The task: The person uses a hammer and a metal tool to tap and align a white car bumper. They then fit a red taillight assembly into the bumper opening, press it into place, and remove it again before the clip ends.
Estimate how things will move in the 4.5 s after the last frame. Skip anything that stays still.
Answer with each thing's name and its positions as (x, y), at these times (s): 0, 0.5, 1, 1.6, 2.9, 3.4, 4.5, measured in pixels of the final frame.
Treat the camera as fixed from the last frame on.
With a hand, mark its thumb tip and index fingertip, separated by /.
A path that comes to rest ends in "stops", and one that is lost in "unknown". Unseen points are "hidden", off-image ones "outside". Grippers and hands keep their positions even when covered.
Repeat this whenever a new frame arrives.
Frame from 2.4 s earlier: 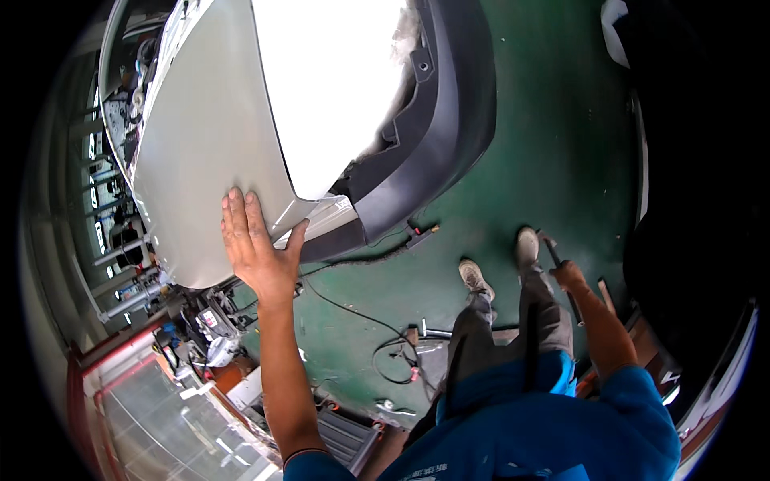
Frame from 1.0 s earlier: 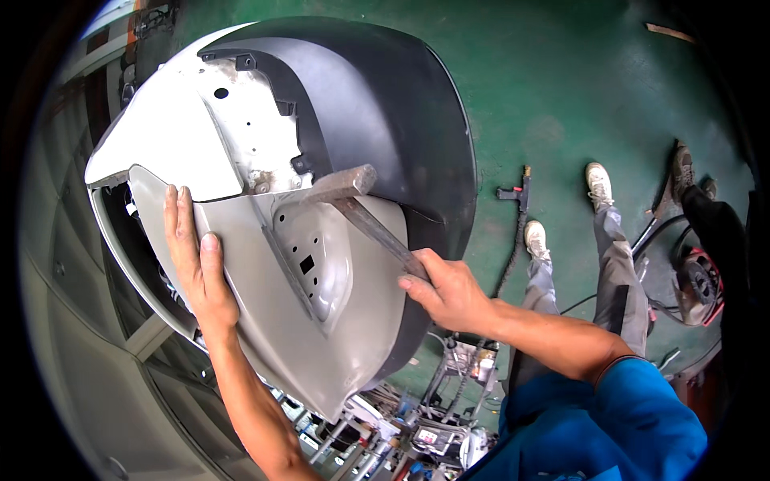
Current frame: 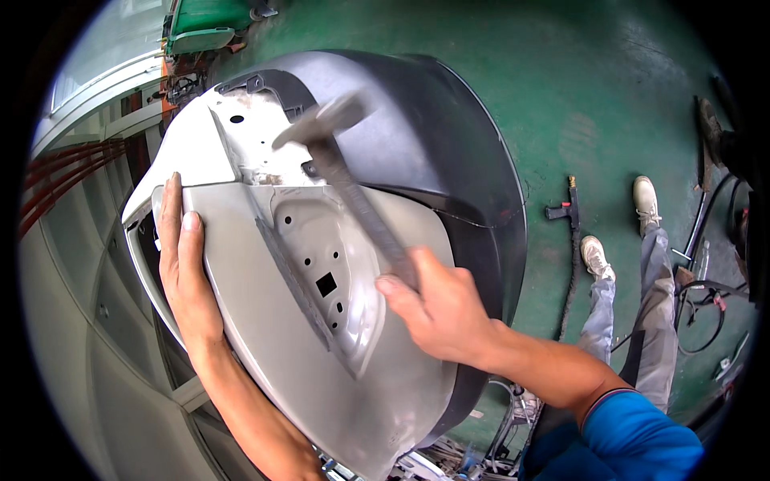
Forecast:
pointed body hammer: (355, 198) (527, 163) (340, 250) (489, 149) (342, 237) (502, 141) (348, 249)
right hand: (389, 279)/(401, 271) (425, 279)/(433, 267) (359, 301)/(381, 297) (431, 255)/(434, 254) (356, 296)/(374, 297) (402, 273)/(399, 276) (349, 293)/(368, 305)

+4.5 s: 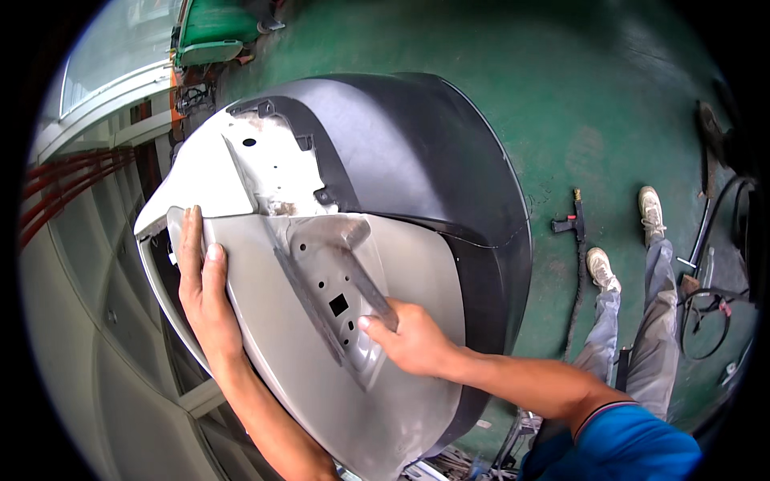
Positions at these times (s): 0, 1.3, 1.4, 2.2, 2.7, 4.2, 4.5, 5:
pointed body hammer: (359, 274) (454, 236) (371, 273) (604, 218) (666, 223) hidden hidden hidden
long steel chisel: hidden hidden hidden hidden hidden (489, 383) (488, 385) (510, 387)
right hand: (360, 315)/(377, 325) (390, 285)/(416, 280) (371, 300)/(397, 293) (598, 267)/(605, 269) (660, 246)/(667, 254) (527, 365)/(525, 360) (494, 358)/(489, 356) (498, 383)/(496, 385)

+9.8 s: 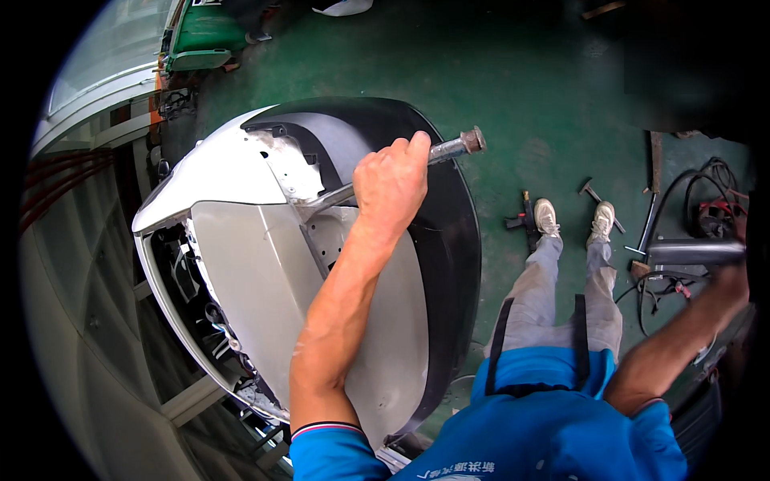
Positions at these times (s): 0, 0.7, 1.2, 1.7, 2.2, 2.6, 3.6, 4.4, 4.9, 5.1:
long steel chisel: (390, 176) (393, 180) (389, 174) (394, 171) (478, 234) (534, 299) (598, 216) (540, 156) stops
short sledgehammer: (716, 253) (608, 222) (668, 219) (700, 248) (639, 258) (652, 321) (640, 246) (595, 143) stops
left hand: (414, 153)/(414, 156) (419, 165)/(424, 149) (416, 160)/(419, 142) (416, 161)/(420, 143) (516, 226)/(518, 218) (566, 297)/(567, 272) (609, 231)/(609, 224) (566, 200)/(561, 181) (304, 260)/(257, 266) (313, 226)/(263, 242)

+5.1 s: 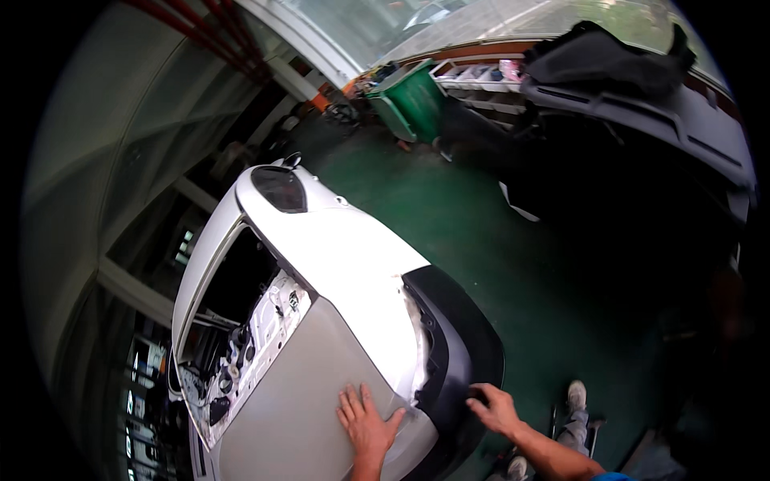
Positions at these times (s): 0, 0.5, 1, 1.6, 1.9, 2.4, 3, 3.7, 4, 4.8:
left hand: (403, 412)/(361, 388) (412, 408)/(376, 381) (407, 412)/(370, 383) (402, 412)/(366, 380) (400, 420)/(359, 394) (405, 412)/(362, 389) (366, 463)/(329, 442) outside/(364, 469) (373, 467)/(376, 451) outside
right hand: (468, 403)/(471, 390) (440, 389)/(436, 376) (463, 396)/(461, 389) (480, 396)/(476, 388) (498, 392)/(497, 386) (419, 411)/(419, 399) (404, 402)/(407, 397) (512, 472)/(516, 473) outside outside

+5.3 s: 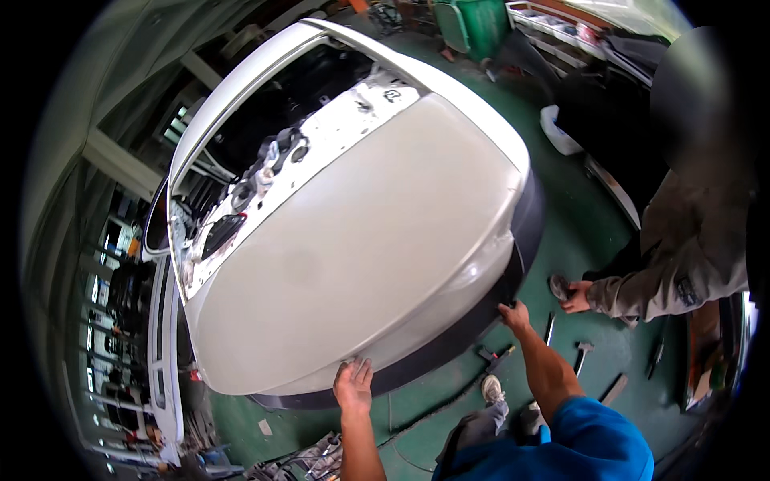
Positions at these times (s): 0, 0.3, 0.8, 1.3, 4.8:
gray trunk lid: (355, 259) (355, 259) (355, 259) (379, 241) hidden
left hand: (349, 368)/(350, 360) (352, 362)/(353, 354) (336, 372)/(332, 364) (309, 364)/(314, 365) unknown
right hand: (499, 309)/(507, 307) (545, 290)/(546, 292) (548, 289)/(550, 289) (558, 261)/(556, 264) (578, 337)/(575, 325)

